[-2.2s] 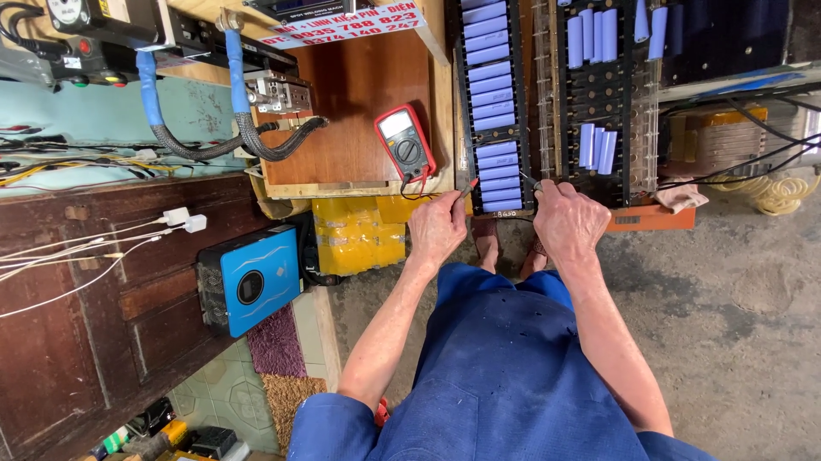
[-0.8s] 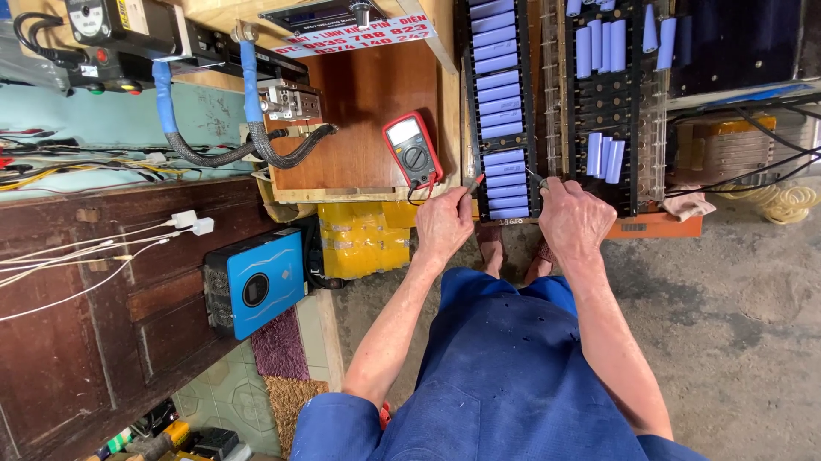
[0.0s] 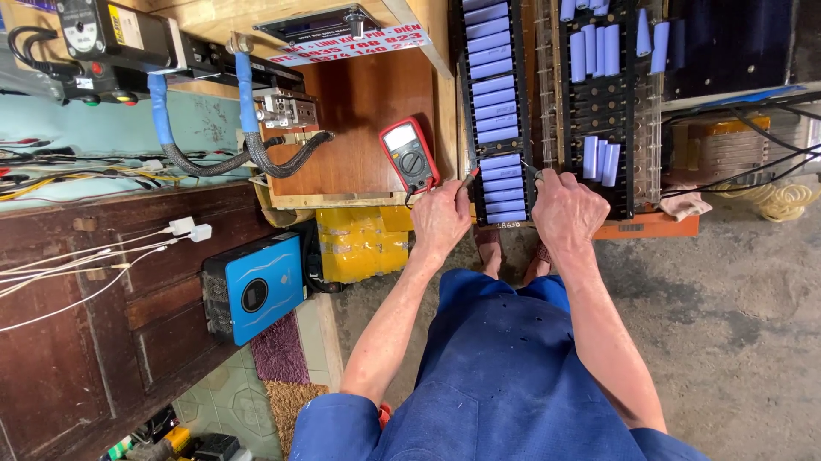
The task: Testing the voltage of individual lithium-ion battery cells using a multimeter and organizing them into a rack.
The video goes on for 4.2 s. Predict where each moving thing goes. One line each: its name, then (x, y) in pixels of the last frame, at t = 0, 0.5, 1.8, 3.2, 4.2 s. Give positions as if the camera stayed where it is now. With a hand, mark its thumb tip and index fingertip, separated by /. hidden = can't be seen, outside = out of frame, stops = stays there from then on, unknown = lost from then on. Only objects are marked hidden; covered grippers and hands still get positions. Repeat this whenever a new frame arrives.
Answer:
red multimeter probe: (470, 178) (470, 177) (466, 149) (467, 148) (463, 136)
black multimeter probe: (536, 174) (536, 172) (533, 141) (533, 141) (533, 133)
left hand: (465, 191)/(463, 187) (465, 191)/(466, 189) (461, 163)/(461, 160) (459, 162)/(461, 158) (456, 151)/(457, 148)
right hand: (539, 186)/(545, 178) (540, 185)/(546, 174) (538, 155)/(545, 148) (539, 155)/(545, 145) (540, 146)/(546, 138)

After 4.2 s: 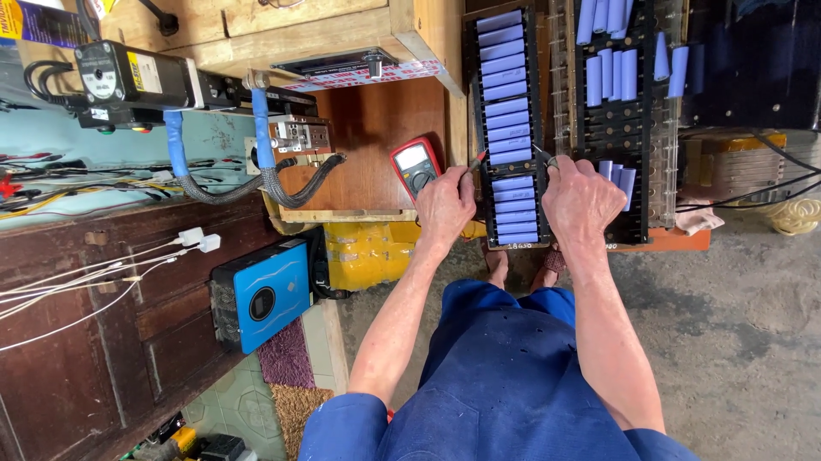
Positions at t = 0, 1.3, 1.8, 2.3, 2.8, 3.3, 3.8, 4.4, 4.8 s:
red multimeter probe: (476, 161) (472, 156) (474, 149) (475, 148) (475, 150) (471, 135) stops
black multimeter probe: (546, 158) (547, 149) (545, 144) (544, 144) (543, 143) (549, 131) stops
left hand: (469, 176)/(469, 172) (466, 171)/(468, 166) (469, 163)/(470, 160) (472, 165)/(475, 162) (472, 164)/(475, 160) (465, 150)/(467, 147) stops
right hand: (553, 171)/(559, 163) (554, 166)/(559, 158) (550, 158)/(556, 153) (549, 158)/(556, 150) (548, 160)/(555, 151) (554, 147)/(561, 137) (549, 142)/(554, 131) (551, 139)/(555, 139) (555, 136)/(558, 148)

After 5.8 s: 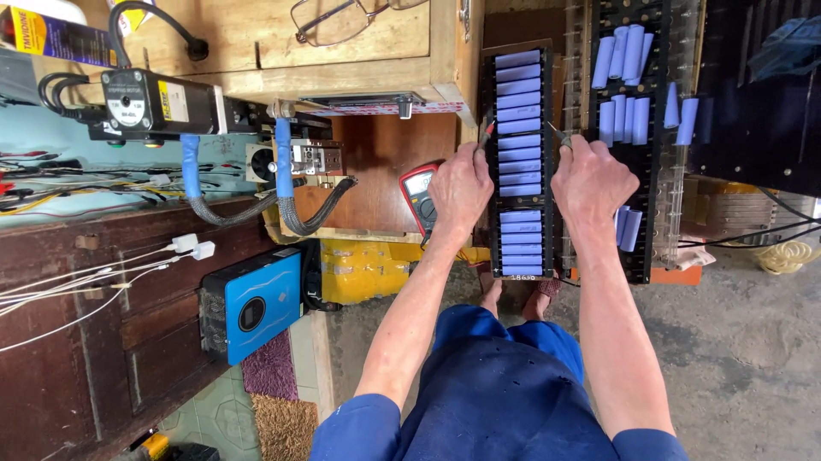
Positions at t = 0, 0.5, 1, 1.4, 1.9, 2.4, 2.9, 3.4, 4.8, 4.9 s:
red multimeter probe: (485, 136) (484, 138) (487, 130) (488, 129) (488, 128) (486, 123) (487, 116) stops
black multimeter probe: (562, 136) (556, 131) (561, 126) (556, 125) (557, 126) (559, 121) (557, 112) (559, 113) (556, 88) (554, 94)
left hand: (477, 156)/(478, 151) (476, 157)/(475, 152) (480, 149)/(479, 145) (482, 147)/(482, 143) (482, 147)/(484, 151) (482, 143)/(478, 140) (483, 134)/(481, 134) (478, 139)/(482, 141) (489, 134)/(486, 124) (488, 136)/(485, 126)
right hand: (566, 155)/(571, 148) (561, 145)/(565, 137) (566, 143)/(571, 130) (560, 140)/(565, 129) (568, 132)/(565, 133) (565, 132)/(570, 127) (564, 121)/(566, 121) (570, 118)/(565, 114) (563, 105)/(565, 96) (557, 109)/(560, 102)

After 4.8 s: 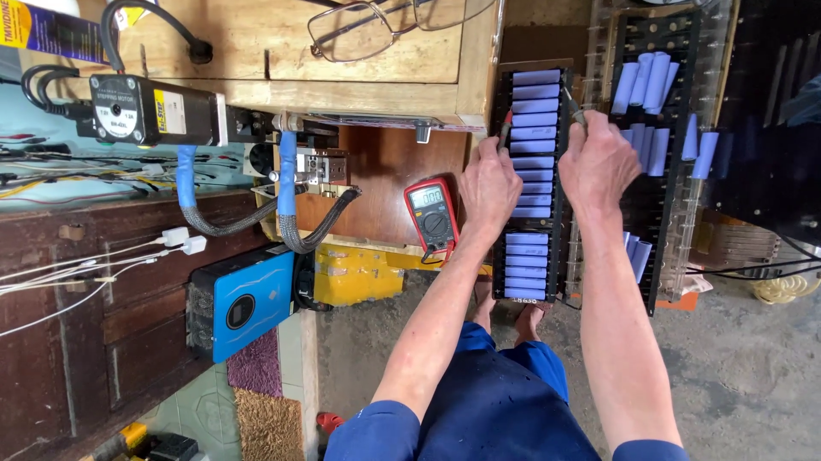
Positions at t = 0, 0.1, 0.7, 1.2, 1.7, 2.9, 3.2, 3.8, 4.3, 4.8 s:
red multimeter probe: (504, 129) (505, 130) (489, 202) (495, 275) (496, 275) (497, 265) (497, 266) (496, 268) (576, 350) (588, 341)
black multimeter probe: (575, 110) (571, 117) (580, 209) (569, 280) (566, 281) (564, 267) (564, 267) (563, 270) (566, 362) (565, 344)
left hand: (501, 153)/(498, 142) (500, 154)/(497, 144) (480, 219)/(481, 211) (490, 286)/(486, 278) (492, 287)/(486, 282) (494, 276)/(485, 278) (493, 278)/(486, 283) (492, 280)/(488, 276) (561, 369)/(569, 365) (495, 273)/(555, 266)
right hand: (580, 129)/(583, 119) (574, 133)/(577, 126) (585, 226)/(583, 220) (572, 288)/(578, 280) (569, 287)/(576, 281) (566, 277)/(575, 271) (567, 276)/(575, 269) (566, 283)/(573, 274) (569, 366)/(554, 363) (569, 349)/(564, 338)

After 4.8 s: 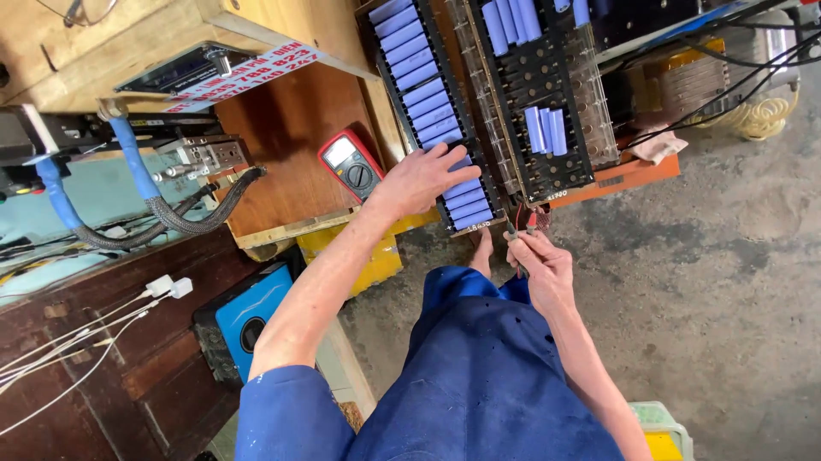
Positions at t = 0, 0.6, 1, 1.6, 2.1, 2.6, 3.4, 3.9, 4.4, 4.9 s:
red multimeter probe: (531, 228) (524, 222) (531, 221) (498, 244) (610, 236) (490, 296) (482, 292) (479, 289) (477, 292) (506, 245)
black multimeter probe: (512, 239) (504, 230) (508, 227) (483, 251) (476, 268) (473, 262) (472, 258) (470, 255) (469, 254) (487, 242)
lavender lithium-ion battery cell: (459, 178) (459, 179) (456, 183) (465, 276) (449, 284) (453, 267) (461, 267) (459, 264) (456, 266) (454, 202)
left hand: (430, 201)/(476, 170) (431, 202)/(477, 172) (454, 210)/(464, 201) (473, 269)/(479, 246) (446, 271)/(449, 259) (449, 254)/(447, 248) (455, 254)/(450, 248) (453, 252)/(449, 247) (452, 253)/(448, 244) (468, 215)/(471, 202)
right hand: (516, 242)/(510, 235) (507, 237)/(504, 229) (510, 235)/(512, 225) (487, 251)/(487, 240) (592, 239)/(606, 217) (491, 301)/(481, 278) (488, 301)/(474, 278) (487, 298)/(471, 275) (482, 298)/(468, 277) (492, 247)/(496, 247)

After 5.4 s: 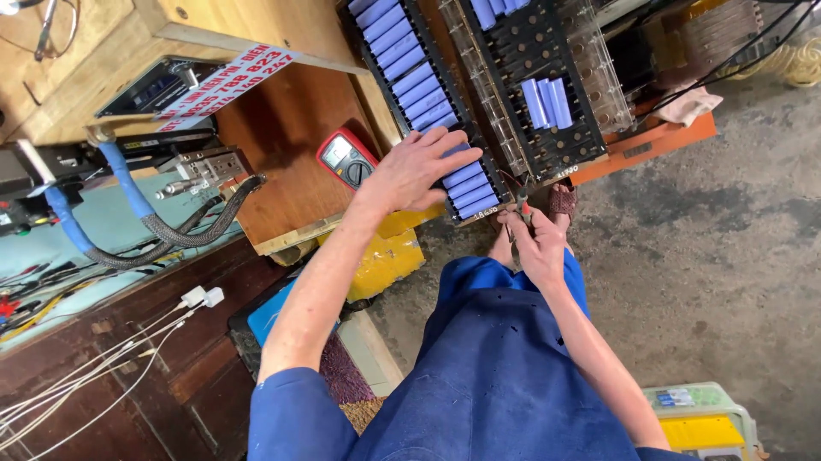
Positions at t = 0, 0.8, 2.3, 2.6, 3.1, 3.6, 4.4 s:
red multimeter probe: (527, 214) (526, 209) (493, 229) (478, 236) (431, 205) stops
black multimeter probe: (507, 224) (507, 216) (483, 229) (490, 239) (501, 188) (495, 179) (493, 175)
left hand: (445, 195)/(482, 152) (434, 187)/(479, 156) (483, 275)/(473, 225) (474, 266)/(472, 227) (429, 214)/(428, 206) stops
right hand: (513, 219)/(508, 215) (512, 209)/(505, 210) (484, 238)/(486, 218) (477, 248)/(502, 194) (502, 200)/(505, 177) (506, 181)/(497, 175) (504, 180)/(498, 176)

